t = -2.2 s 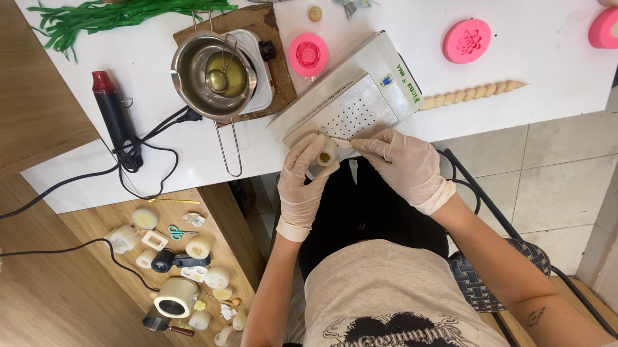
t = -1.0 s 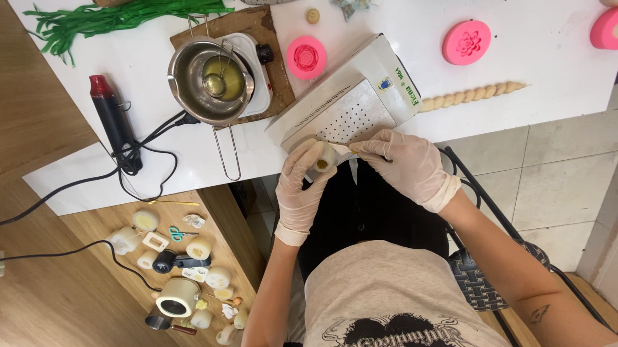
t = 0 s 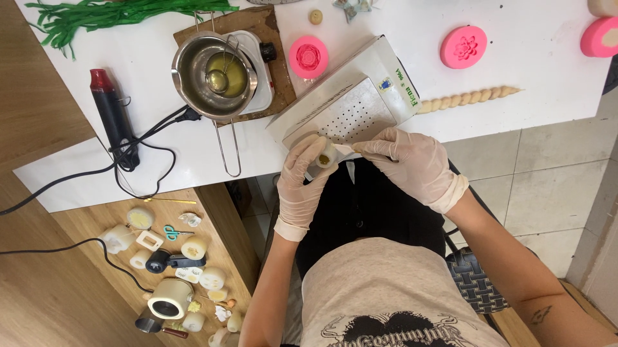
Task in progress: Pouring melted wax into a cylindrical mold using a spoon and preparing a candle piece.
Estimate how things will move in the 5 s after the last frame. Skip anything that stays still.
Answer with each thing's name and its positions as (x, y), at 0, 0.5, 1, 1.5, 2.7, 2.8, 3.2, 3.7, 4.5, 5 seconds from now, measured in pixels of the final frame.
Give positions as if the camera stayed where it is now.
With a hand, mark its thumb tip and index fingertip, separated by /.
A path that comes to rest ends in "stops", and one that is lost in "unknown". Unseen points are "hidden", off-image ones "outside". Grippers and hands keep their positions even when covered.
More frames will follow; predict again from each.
translucent cylindrical candle mold: (324, 157) (324, 157) (326, 155) (327, 153) (321, 153) (323, 151) (334, 141) (336, 138) (294, 202) (294, 202)
yellow-handled metal spatula: (358, 151) (357, 152) (356, 155) (359, 154) (273, 40) (276, 38) (365, 85) (360, 116) (288, 31) (223, 25)
left hand: (336, 167)/(322, 141) (336, 165)/(323, 140) (335, 164)/(322, 137) (338, 160)/(326, 134) (341, 163)/(301, 130) (343, 161)/(303, 128) (351, 161)/(310, 121) (356, 158)/(315, 119) outside/(256, 318) outside
right hand: (366, 158)/(359, 145) (364, 162)/(356, 148) (360, 165)/(353, 152) (366, 164)/(358, 148) (289, 47)/(272, 44) (296, 44)/(273, 40) (368, 93)/(363, 78) (353, 129)/(361, 112) (285, 56)/(306, 40) (229, 55)/(230, 24)

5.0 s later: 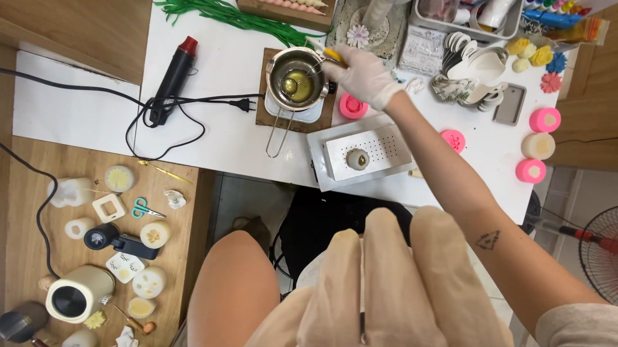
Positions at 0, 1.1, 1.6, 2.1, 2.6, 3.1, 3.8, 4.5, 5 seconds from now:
translucent cylindrical candle mold: (357, 159) (370, 161) (371, 162) (370, 161) stops
yellow-handled metal spatula: (329, 52) (397, 170) (399, 167) (397, 165) (398, 162) (395, 172) stops
left hand: (429, 265)/(423, 190) (377, 176)/(379, 141) (379, 177)/(382, 148) (381, 177)/(383, 149) (378, 178)/(382, 149) (376, 178)/(381, 151) (375, 178)/(377, 150) stops
right hand: (324, 70)/(331, 55) (396, 177)/(392, 162) (395, 170)/(394, 156) (392, 167)/(390, 153) (400, 162)/(402, 159) (388, 169)/(390, 164) stops

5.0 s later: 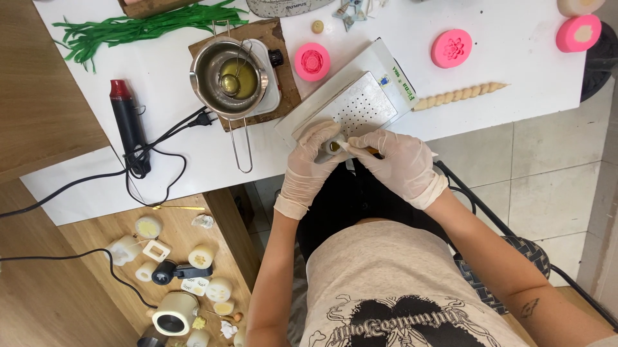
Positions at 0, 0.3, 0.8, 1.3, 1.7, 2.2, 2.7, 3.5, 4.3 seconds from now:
yellow-handled metal spatula: (363, 149) (362, 157) (358, 146) (269, 50) (276, 44) (281, 47) (289, 37) (280, 28) (384, 91)
left hand: (347, 156)/(337, 127) (345, 153)/(336, 127) (350, 155)/(335, 120) (343, 162)/(315, 122) (345, 159)/(318, 118) (347, 158)/(321, 117) (347, 158)/(323, 118) (348, 156)/(325, 115) (346, 162)/(329, 128)
right hand: (350, 148)/(357, 142) (350, 160)/(353, 151) (345, 154)/(347, 141) (271, 56)/(259, 50) (282, 49)/(275, 42) (277, 52)/(276, 42) (289, 45)/(290, 37) (282, 19)/(293, 18) (372, 100)/(377, 102)

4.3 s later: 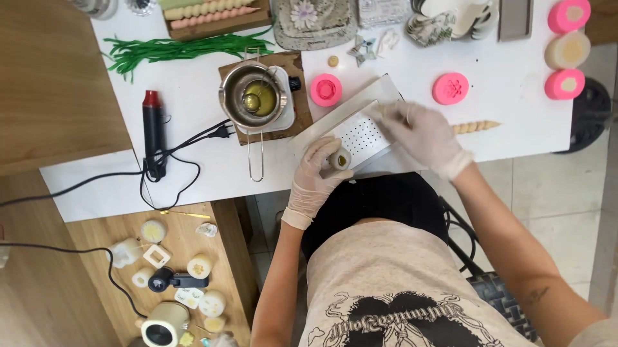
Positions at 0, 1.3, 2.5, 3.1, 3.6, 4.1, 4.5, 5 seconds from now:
translucent cylindrical candle mold: (340, 159) (345, 161) (330, 167) (330, 167) (338, 165) (342, 163) stops
yellow-handled metal spatula: (389, 116) (375, 162) (284, 81) (321, 74) (360, 140) (360, 148) (358, 151) (365, 153)
left hand: (352, 175)/(340, 142) (356, 175)/(346, 145) (265, 158)/(231, 147) (267, 163)/(243, 151) (353, 181)/(335, 146) (354, 178)/(341, 149) stops
right hand: (379, 121)/(383, 126) (368, 165)/(370, 157) (288, 86)/(281, 80) (314, 82)/(313, 78) (366, 151)/(351, 138) (366, 152)/(365, 145) (363, 158)/(358, 149) (370, 160)/(373, 153)

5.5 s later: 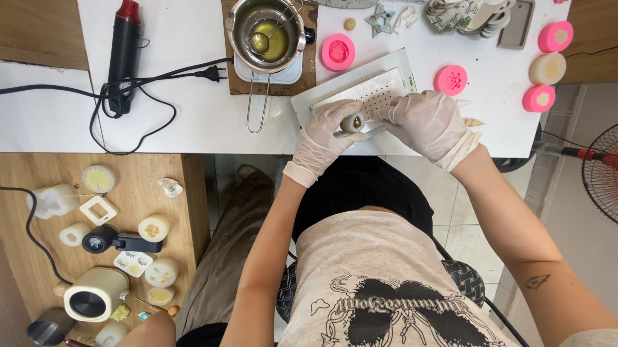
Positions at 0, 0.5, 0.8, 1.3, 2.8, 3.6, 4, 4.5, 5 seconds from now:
yellow-handled metal spatula: (380, 119) (379, 125) (384, 114) (381, 115) (309, 22) (327, 16) (324, 3) outside outside
left hand: (365, 139)/(357, 106) (365, 138)/(359, 104) (366, 137)/(359, 103) (365, 138)/(359, 105) (264, 99)/(214, 75) (271, 95)/(246, 75) (273, 95)/(247, 72) (272, 94)/(242, 72) (278, 92)/(253, 71)
right hand: (386, 124)/(391, 116) (377, 134)/(393, 126) (380, 121)/(380, 107) (376, 121)/(386, 109) (315, 28)/(304, 20) (333, 17)/(322, 11) (327, 7)/outside outside outside

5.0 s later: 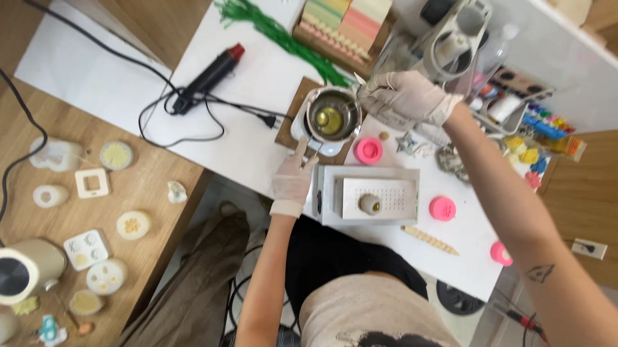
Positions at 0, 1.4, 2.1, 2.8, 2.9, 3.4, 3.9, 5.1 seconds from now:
yellow-handled metal spatula: (370, 87) (417, 98) (393, 88) (375, 92) (374, 93) (370, 103) hidden (381, 81)
left hand: (317, 159)/(304, 136) (440, 147)/(413, 96) (310, 146)/(318, 158) (314, 151)/(323, 157) (314, 147)/(301, 143) (368, 110)/(311, 25) (244, 163)/(166, 92) (357, 100)/(296, 21)
right hand: (371, 96)/(364, 94) (402, 96)/(402, 97) (380, 100)/(383, 102) (362, 96)/(365, 95) (364, 99)/(363, 99) (20, 346)/outside outside (92, 230)/(93, 216)

